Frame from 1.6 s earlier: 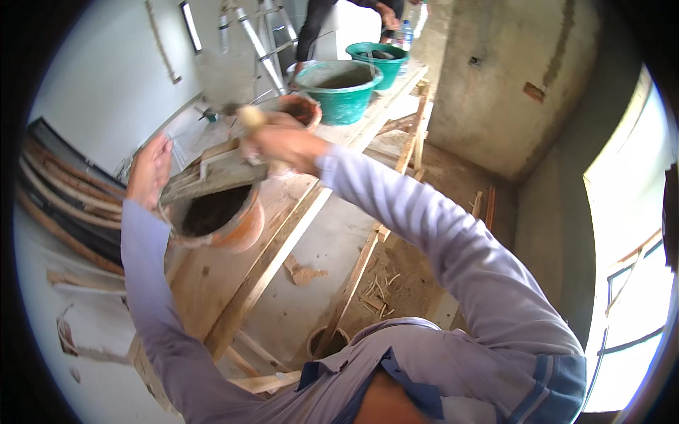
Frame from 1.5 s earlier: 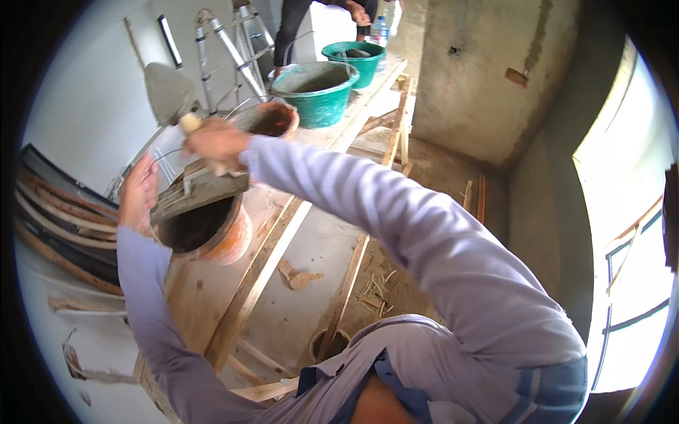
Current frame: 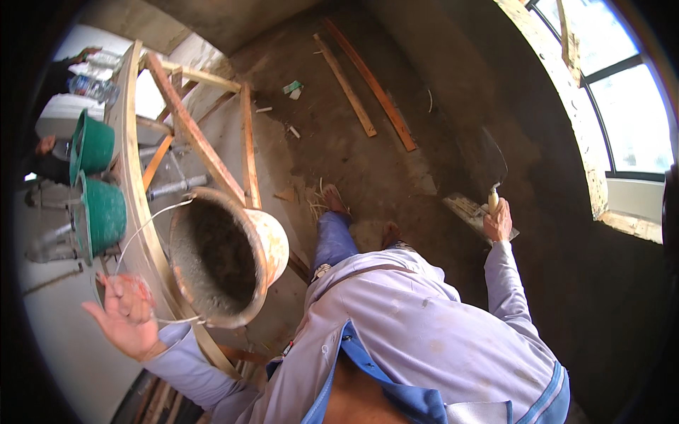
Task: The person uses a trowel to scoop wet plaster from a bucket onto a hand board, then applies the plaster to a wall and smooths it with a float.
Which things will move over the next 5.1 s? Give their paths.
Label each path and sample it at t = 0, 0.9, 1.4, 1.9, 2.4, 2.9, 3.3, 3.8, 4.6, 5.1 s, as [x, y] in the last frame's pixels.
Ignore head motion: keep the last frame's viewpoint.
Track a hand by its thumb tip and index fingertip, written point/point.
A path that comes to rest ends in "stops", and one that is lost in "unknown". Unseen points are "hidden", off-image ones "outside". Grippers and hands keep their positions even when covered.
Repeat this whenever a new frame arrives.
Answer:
orange plaster bucket with wire handle: [225, 258] [254, 56] [274, 20] outside [295, 16] [294, 39] [294, 15] stops
pointed trowel with wooden handle: [494, 175] [488, 182] outside outside outside [380, 1] outside outside [406, 17] [424, 51]
rectangular gray plastering float: [474, 216] [456, 215] [422, 5] outside [374, 1] [370, 6] outside outside outside outside
left hand: [86, 300]/[118, 292] [196, 36]/[218, 47] [216, 15]/[230, 21] outside [280, 13]/[283, 18] [290, 43]/[282, 42] [314, 2]/[320, 5] outside outside/[332, 3] outside
right hand: [491, 216]/[497, 205] [473, 217]/[480, 210] [442, 17]/[441, 4] outside outside outside outside outside [404, 21]/[411, 20] [429, 53]/[438, 50]

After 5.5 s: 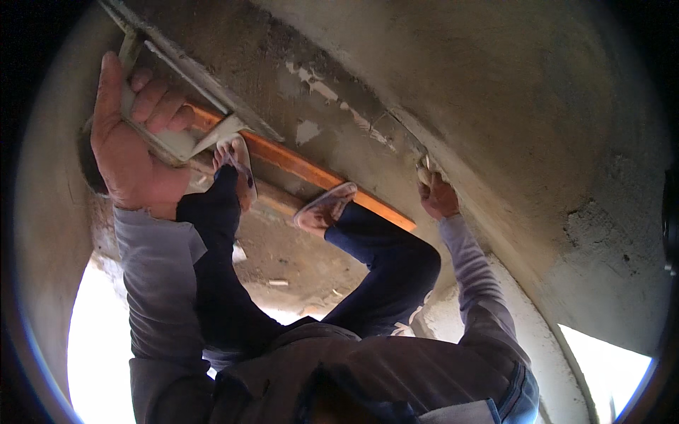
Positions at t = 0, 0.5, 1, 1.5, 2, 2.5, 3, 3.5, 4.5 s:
pointed trowel with wooden handle: [412, 146] [413, 125] [405, 115] [325, 29] [44, 250] [78, 240] [107, 216] [114, 213] [77, 378]
rectangular gray plastering float: [186, 85] [161, 0] [104, 14] hidden [78, 298] [94, 291] [110, 282] [124, 303] [82, 302]
right hand: [422, 186]/[435, 174] [429, 168]/[439, 151] [446, 168]/[462, 154] [425, 184]/[489, 158] [141, 287]/[119, 207] [74, 222]/[69, 219] [121, 216]/[129, 195] [124, 213]/[142, 202] [118, 408]/[77, 379]

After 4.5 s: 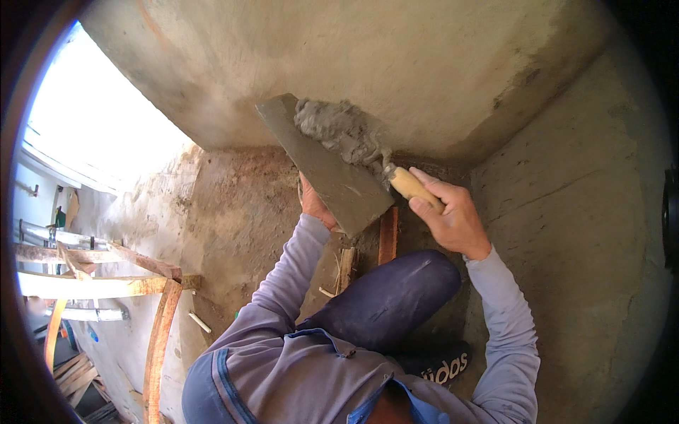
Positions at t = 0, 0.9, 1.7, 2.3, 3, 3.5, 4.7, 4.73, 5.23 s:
pointed trowel with wooden handle: [366, 148] [408, 174] [351, 209] stops
rectangular gray plastering float: [325, 164] hidden hidden [453, 255] [536, 232] [526, 227] [469, 202] [471, 206] [586, 286]
right hand: [417, 199]/[416, 172] [429, 225]/[431, 198] [452, 381]/[452, 377] outside [449, 418]/[463, 402] outside/[443, 415] outside/[448, 414] outside/[447, 415] [445, 407]/[453, 393]

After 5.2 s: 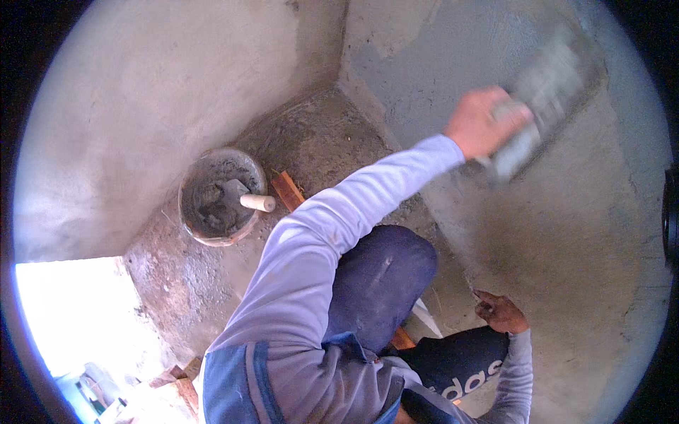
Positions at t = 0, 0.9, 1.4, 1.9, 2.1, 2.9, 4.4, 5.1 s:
rectangular gray plastering float: [541, 104] [505, 49] [484, 199] [416, 201] [410, 195] [464, 178] [660, 222] hidden
left hand: [502, 105]/[486, 99] [495, 44]/[487, 61] [479, 191]/[484, 186] [429, 244]/[427, 231] [439, 325]/[445, 315] [393, 349]/[406, 321] [376, 310]/[387, 282] [378, 314]/[397, 283]
right hand: [478, 312]/[476, 293] [468, 323]/[466, 300] [459, 285]/[481, 254] [412, 237]/[420, 222] [401, 221]/[409, 213] [438, 225]/[451, 212] [598, 247]/[617, 230] [637, 237]/[653, 224]

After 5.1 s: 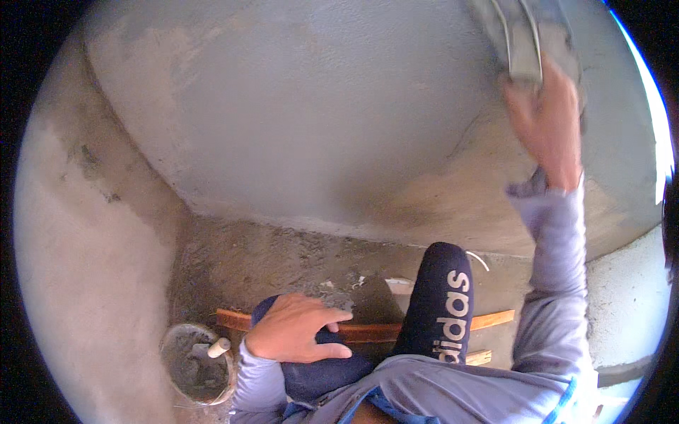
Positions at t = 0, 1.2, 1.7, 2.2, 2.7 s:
rectangular gray plastering float: [527, 42] [321, 70] outside [214, 123] [201, 196]
left hand: [348, 353]/[345, 318] [338, 342]/[332, 317] [333, 346]/[329, 321] [279, 278]/[301, 248] [203, 219]/[221, 210]
right hand: [500, 88]/[507, 58] [369, 123]/[378, 78] [338, 47]/outside outside [262, 259]/[242, 236]

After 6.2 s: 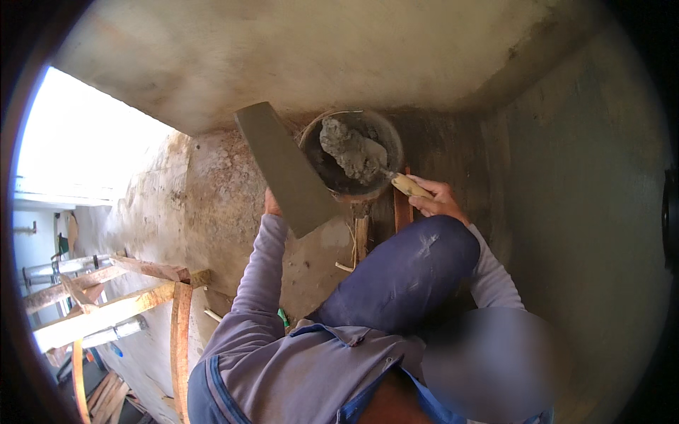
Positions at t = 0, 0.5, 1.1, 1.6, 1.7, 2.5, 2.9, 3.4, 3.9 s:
pointed trowel with wooden handle: [369, 162] [378, 151] [358, 162] [349, 175] [349, 175] [349, 175] hidden hidden hidden
rectangular gray plastering float: [285, 170] [340, 155] [284, 152] [459, 155] [470, 162] [512, 144] [597, 171] [586, 174] [579, 47]
left hand: [281, 180]/[290, 173] [329, 164]/[345, 158] [320, 157]/[341, 153] [441, 149]/[456, 154] [457, 154]/[472, 160] [506, 128]/[508, 144] [601, 153]/[593, 159] [603, 157]/[600, 160] [580, 39]/[563, 46]
right hand: [412, 201]/[408, 181] [414, 194]/[413, 167] [388, 213]/[388, 185] [489, 301]/[486, 295] [511, 350]/[514, 341] [492, 415]/[499, 409] [505, 386]/[522, 368] [482, 393]/[492, 377] [488, 371]/[499, 358]

